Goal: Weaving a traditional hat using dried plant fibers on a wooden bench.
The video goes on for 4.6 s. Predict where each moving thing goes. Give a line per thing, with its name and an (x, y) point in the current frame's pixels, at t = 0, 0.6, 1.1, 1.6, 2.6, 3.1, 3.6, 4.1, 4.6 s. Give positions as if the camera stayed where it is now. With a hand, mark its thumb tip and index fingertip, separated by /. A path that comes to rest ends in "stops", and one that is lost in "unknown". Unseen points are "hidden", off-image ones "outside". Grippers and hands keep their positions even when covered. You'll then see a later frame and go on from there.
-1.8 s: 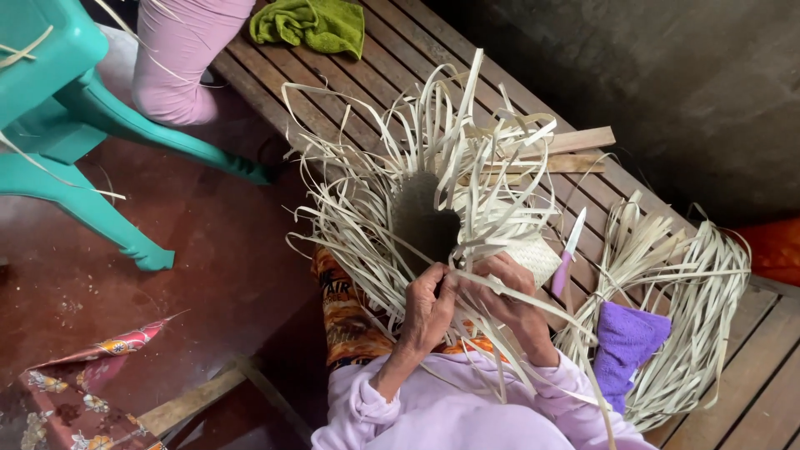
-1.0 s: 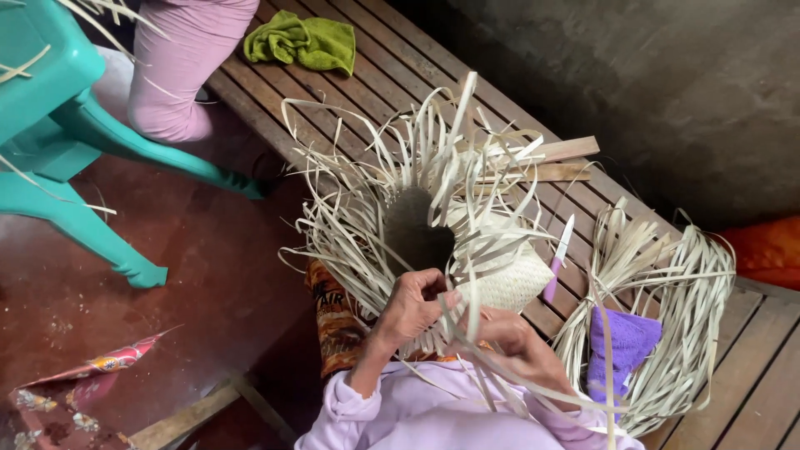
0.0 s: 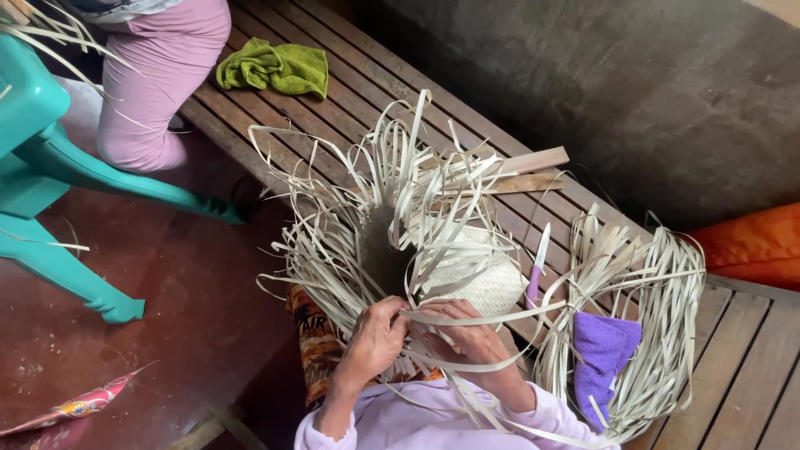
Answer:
partly woven straw hat with loose fiber ends: (415, 252) (416, 252) (417, 250) (420, 246) (417, 248) (421, 251) (423, 255) (425, 253) (435, 252)
left hand: (406, 317)/(419, 319) (405, 321)/(409, 327) (411, 323)/(419, 319) (314, 320)/(328, 307) (415, 314)/(419, 314) (422, 317)/(422, 324) (427, 324)/(427, 328) (430, 325)/(427, 330) (442, 324)/(438, 327)
right hand: (425, 334)/(412, 315) (414, 326)/(408, 304) (421, 321)/(420, 318) (428, 319)/(429, 313) (423, 318)/(420, 309) (432, 336)/(429, 327) (437, 335)/(450, 334) (437, 337)/(451, 342) (456, 312)/(457, 327)

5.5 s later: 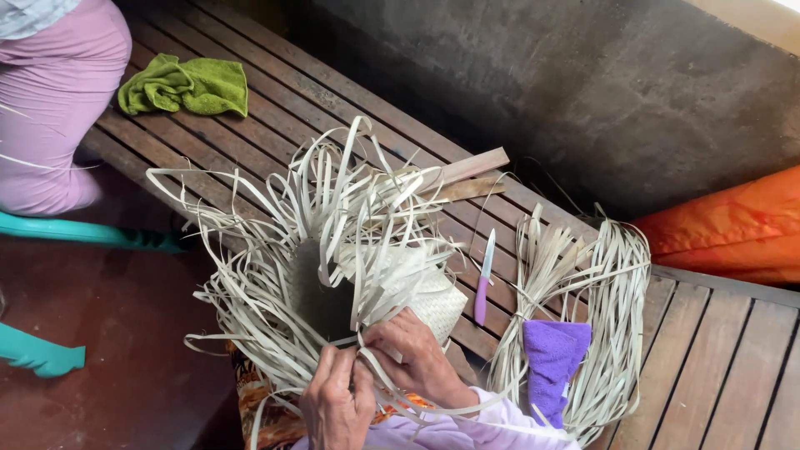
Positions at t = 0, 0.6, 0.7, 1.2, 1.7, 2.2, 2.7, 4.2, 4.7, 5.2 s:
left hand: (354, 363)/(359, 357) (359, 355)/(369, 353) (361, 354)/(371, 354) (372, 352)/(372, 352) (378, 364)/(378, 357) (363, 357)/(367, 355) (362, 350)/(369, 355) (381, 346)/(371, 335) (374, 350)/(368, 357) (372, 349)/(363, 347)
right hand: (366, 346)/(363, 344) (384, 371)/(374, 359) (385, 366)/(378, 359) (387, 358)/(399, 361) (379, 349)/(402, 369) (384, 334)/(383, 342) (380, 346)/(375, 344) (380, 345)/(372, 334) (380, 336)/(369, 332) (378, 347)/(370, 337)

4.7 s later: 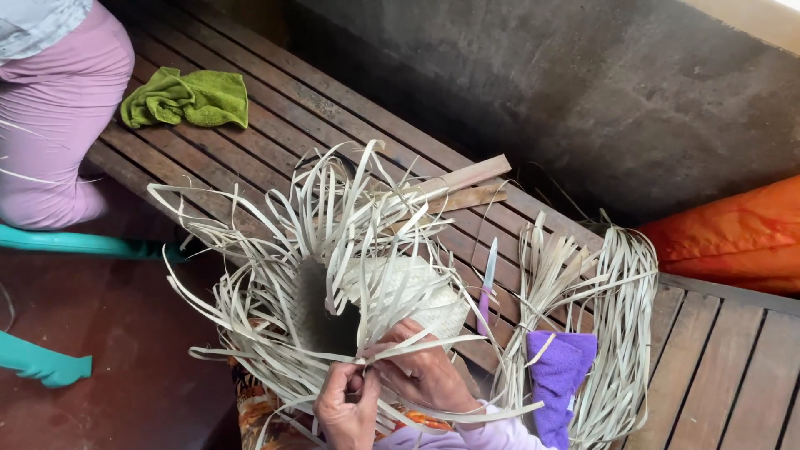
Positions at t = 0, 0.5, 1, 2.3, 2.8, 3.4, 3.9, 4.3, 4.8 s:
left hand: (371, 370)/(366, 377) (370, 368)/(362, 366) (380, 385)/(374, 380) (376, 366)/(377, 367) (374, 370)/(373, 378) (370, 357)/(376, 373) (365, 368)/(371, 371) (356, 373)/(354, 387) (357, 377)/(357, 379)
right hand: (374, 361)/(364, 355) (372, 373)/(365, 360) (367, 383)/(374, 365) (377, 365)/(370, 356) (385, 404)/(399, 403) (480, 438)/(471, 446) (388, 441)/(359, 387) (384, 438)/(358, 375) (366, 389)/(359, 371)

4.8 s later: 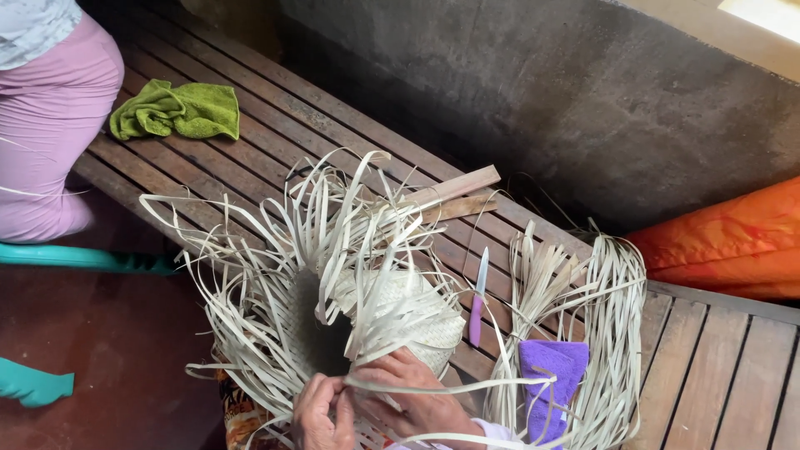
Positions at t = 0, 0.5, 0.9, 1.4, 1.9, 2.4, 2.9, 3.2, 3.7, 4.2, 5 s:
partly woven straw hat with loose fiber ends: (346, 323) (348, 323) (352, 324) (351, 324) (353, 324) (352, 323) (352, 325) (355, 327) (360, 329) (360, 334) (354, 330)
left hand: (349, 389)/(349, 391) (354, 393)/(355, 395) (353, 397)/(360, 396) (357, 392)/(367, 398) (363, 398)/(361, 393) (360, 389)/(365, 390) (364, 397)/(365, 388) (370, 400)/(369, 390) (375, 404)/(374, 397) (375, 403)/(377, 391) (368, 399)/(362, 399)
right hand: (356, 402)/(349, 383) (354, 394)/(357, 388) (362, 395)/(367, 395) (364, 396)/(369, 396) (370, 400)/(365, 393) (378, 405)/(366, 397) (380, 407)/(390, 408) (381, 397)/(388, 396) (393, 401)/(400, 398) (388, 409)/(403, 418) (382, 403)/(385, 404)

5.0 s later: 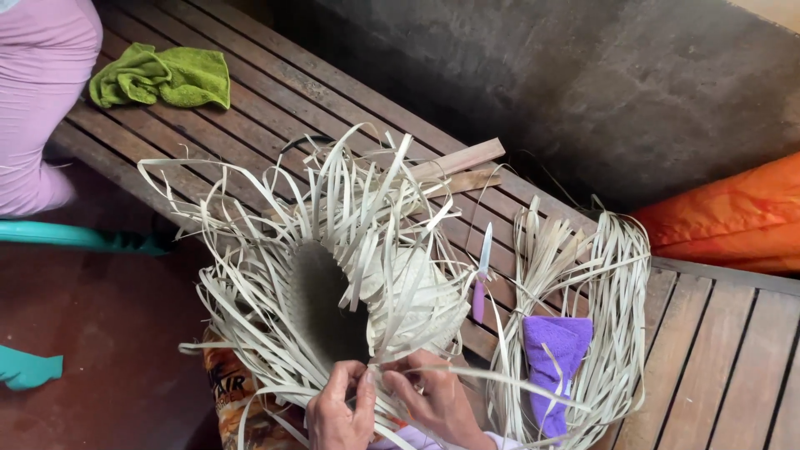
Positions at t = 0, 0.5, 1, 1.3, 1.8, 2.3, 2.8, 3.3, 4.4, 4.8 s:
partly woven straw hat with loose fiber ends: (356, 302) (358, 310) (358, 316) (356, 320) (352, 331) (353, 343) (348, 344) (349, 336) (355, 341) (355, 340)
left hand: (372, 373)/(365, 374) (373, 386)/(372, 383) (375, 388)/(369, 392) (372, 399)/(368, 396) (374, 406)/(372, 400) (379, 416)/(375, 419) (382, 410)/(373, 412) (369, 406)/(367, 395) (366, 425)/(372, 415) (369, 423)/(375, 419)
right hand: (387, 377)/(390, 378) (384, 389)/(390, 387) (383, 401)/(387, 402) (383, 410)/(384, 416) (382, 420)/(390, 430) (382, 424)/(395, 441) (377, 422)/(410, 435) (372, 426)/(381, 420) (378, 425)/(399, 426) (383, 431)/(402, 435)

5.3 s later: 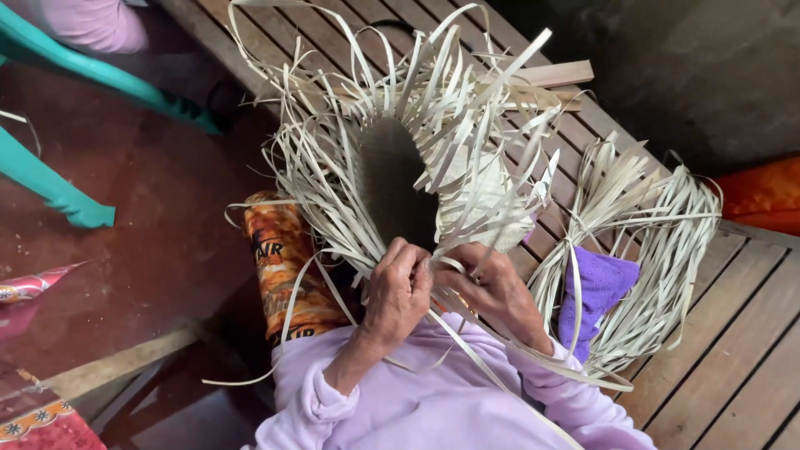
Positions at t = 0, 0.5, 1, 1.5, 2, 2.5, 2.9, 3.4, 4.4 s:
partly woven straw hat with loose fiber ends: (422, 184) (417, 178) (413, 176) stops
left hand: (426, 259)/(427, 262) (428, 257)/(425, 260) (418, 247)/(425, 252) (422, 243)/(425, 242) (425, 248)/(424, 252) (428, 259)/(422, 256) (422, 245)/(424, 246) (423, 241)/(427, 240) (438, 240)/(427, 251)
right hand: (443, 277)/(447, 273) (452, 251)/(455, 270) (431, 246)/(432, 244) (460, 262)/(467, 275) (435, 250)/(433, 262) (424, 253)/(426, 255) (584, 262)/(558, 268) (453, 232)/(450, 219) (436, 230)/(428, 218)

